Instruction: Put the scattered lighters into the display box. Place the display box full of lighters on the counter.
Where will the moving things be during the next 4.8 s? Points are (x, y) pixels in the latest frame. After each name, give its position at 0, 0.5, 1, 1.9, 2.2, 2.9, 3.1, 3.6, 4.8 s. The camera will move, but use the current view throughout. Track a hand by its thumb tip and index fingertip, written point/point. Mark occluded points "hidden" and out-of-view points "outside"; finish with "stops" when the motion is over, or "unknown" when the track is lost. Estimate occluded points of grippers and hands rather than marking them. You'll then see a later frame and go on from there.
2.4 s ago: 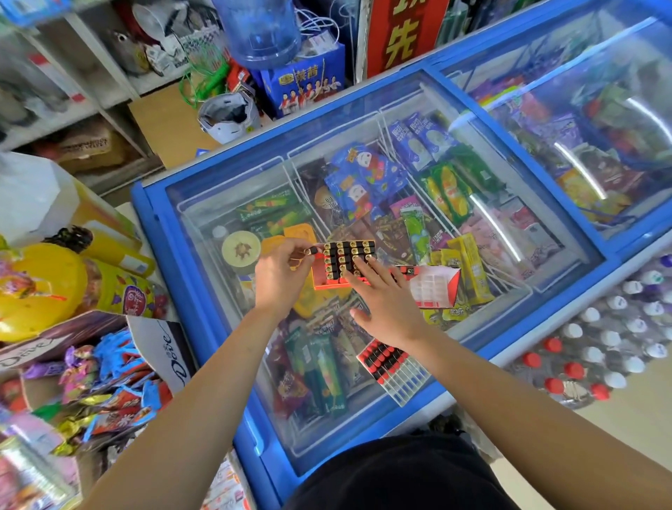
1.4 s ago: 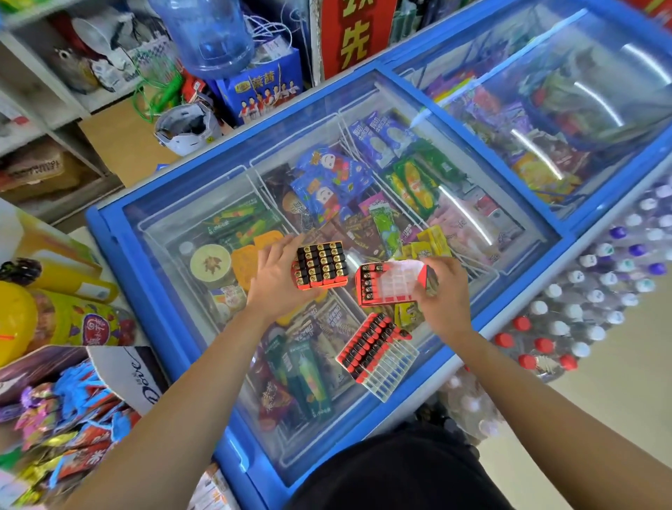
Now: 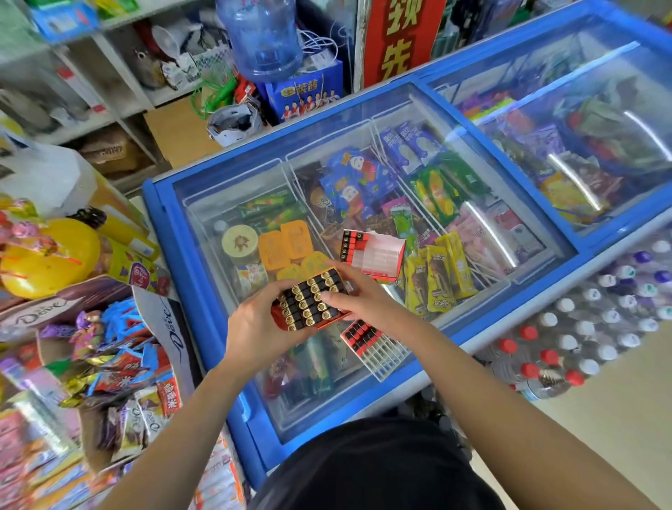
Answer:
red display box of black-and-gold-topped lighters: (312, 301) (336, 323) (346, 360) outside outside outside outside outside outside
left hand: (314, 328)/(297, 284) (319, 359)/(294, 292) (331, 410)/(310, 354) outside outside outside outside unknown
right hand: (320, 293)/(323, 261) (354, 327)/(353, 310) (369, 379)/(364, 350) outside outside outside outside outside outside

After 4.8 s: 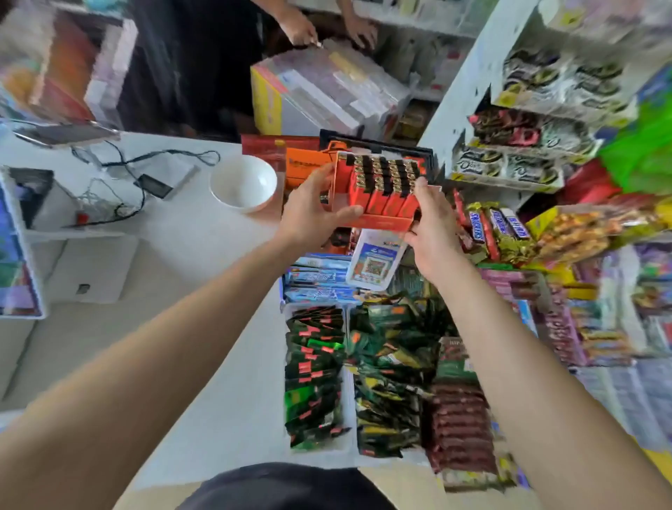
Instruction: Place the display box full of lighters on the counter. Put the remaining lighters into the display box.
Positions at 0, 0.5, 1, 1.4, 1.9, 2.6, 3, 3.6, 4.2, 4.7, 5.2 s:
red display box of black-and-gold-topped lighters: (378, 189) (409, 153) (417, 150) (413, 150) (413, 150) (401, 147) (401, 147) hidden hidden hidden hidden
left hand: (364, 206)/(332, 165) (395, 158)/(381, 122) (404, 157)/(385, 124) (401, 157)/(382, 125) (400, 169)/(388, 136) (483, 344)/(485, 326) outside outside outside outside outside
right hand: (413, 175)/(405, 184) (436, 146)/(433, 147) (439, 144)/(434, 144) (436, 149)/(435, 144) (436, 169)/(448, 154) (545, 371)/(557, 344) outside outside outside outside outside

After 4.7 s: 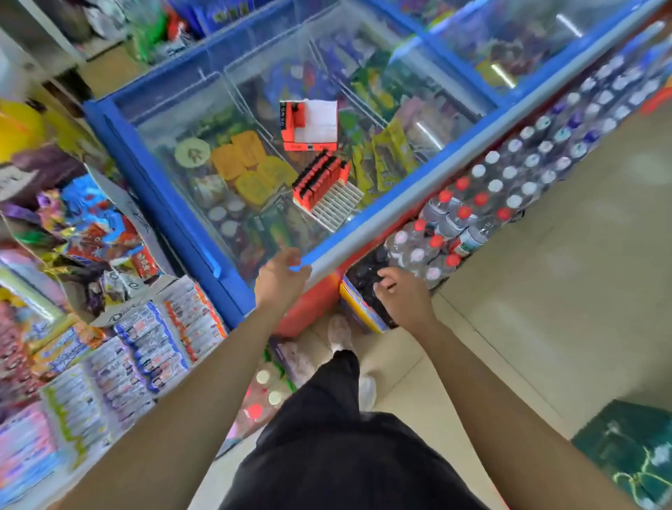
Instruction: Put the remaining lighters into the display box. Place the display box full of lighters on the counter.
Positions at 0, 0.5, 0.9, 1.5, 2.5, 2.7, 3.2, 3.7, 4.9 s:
mostly empty red lighter box with white interior: (309, 125) (309, 125) (309, 125) (311, 114) (299, 314) (273, 402) outside outside outside
clear grid stand with red lighters: (328, 190) (331, 189) (317, 181) stops
left hand: (308, 264)/(301, 252) (320, 185)/(308, 172) (310, 175)/(300, 151) (285, 100)/(286, 110) (281, 338)/(266, 330) (256, 446)/(243, 429) outside outside outside
right hand: (377, 287)/(379, 277) (358, 202)/(366, 193) (337, 136)/(347, 131) (331, 114)/(331, 107) (327, 291)/(315, 280) (291, 372)/(276, 356) outside outside outside

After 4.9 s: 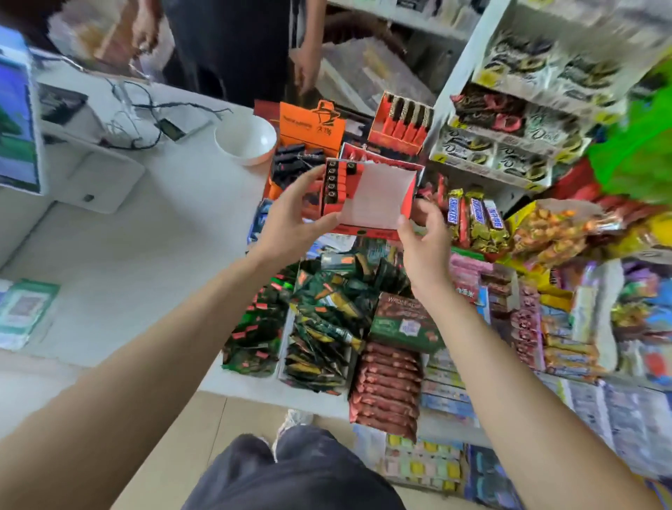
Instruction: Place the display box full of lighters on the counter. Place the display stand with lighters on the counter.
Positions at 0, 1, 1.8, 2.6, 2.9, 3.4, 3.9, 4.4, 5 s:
mostly empty red lighter box with white interior: (369, 198) (355, 71) (349, 96) (349, 98) (349, 98) hidden hidden hidden hidden
left hand: (338, 212)/(327, 166) (330, 77)/(340, 58) (331, 91)/(329, 87) (360, 156)/(360, 142) (395, 263)/(397, 251) outside outside outside outside
right hand: (402, 216)/(411, 202) (382, 107)/(393, 65) (379, 121)/(384, 96) (396, 176)/(404, 154) (434, 289)/(445, 272) outside outside outside outside

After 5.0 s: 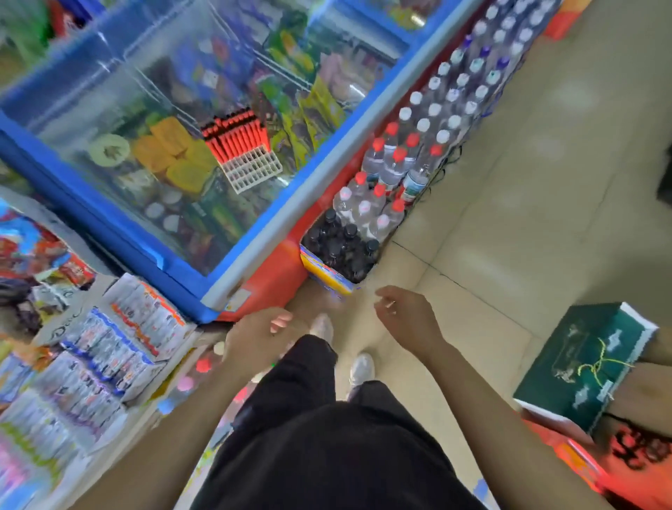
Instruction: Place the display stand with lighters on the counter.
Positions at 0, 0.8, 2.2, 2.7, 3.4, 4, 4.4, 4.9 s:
clear grid stand with red lighters: (242, 149) (242, 150) (270, 165) (296, 198) (284, 308) outside outside outside
left hand: (295, 328)/(294, 322) (216, 138)/(194, 133) (246, 143)/(233, 116) (265, 159)/(264, 165) (266, 325)/(239, 321) outside outside outside
right hand: (381, 307)/(376, 301) (255, 136)/(269, 119) (278, 144)/(276, 124) (311, 175)/(301, 156) (292, 282)/(274, 274) outside outside outside

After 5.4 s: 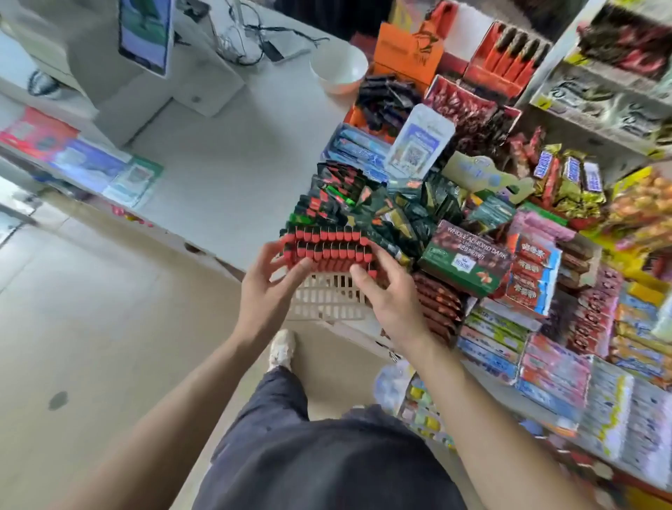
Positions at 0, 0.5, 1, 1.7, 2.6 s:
clear grid stand with red lighters: (328, 269) (235, 198) (234, 206) (258, 195) (312, 125)
left hand: (311, 259)/(299, 247) (232, 201)/(229, 188) (226, 225)/(222, 183) (243, 224)/(248, 211) (294, 162)/(303, 148)
right hand: (353, 264)/(362, 240) (249, 206)/(255, 184) (231, 223)/(259, 197) (279, 216)/(300, 194) (287, 211)/(306, 183)

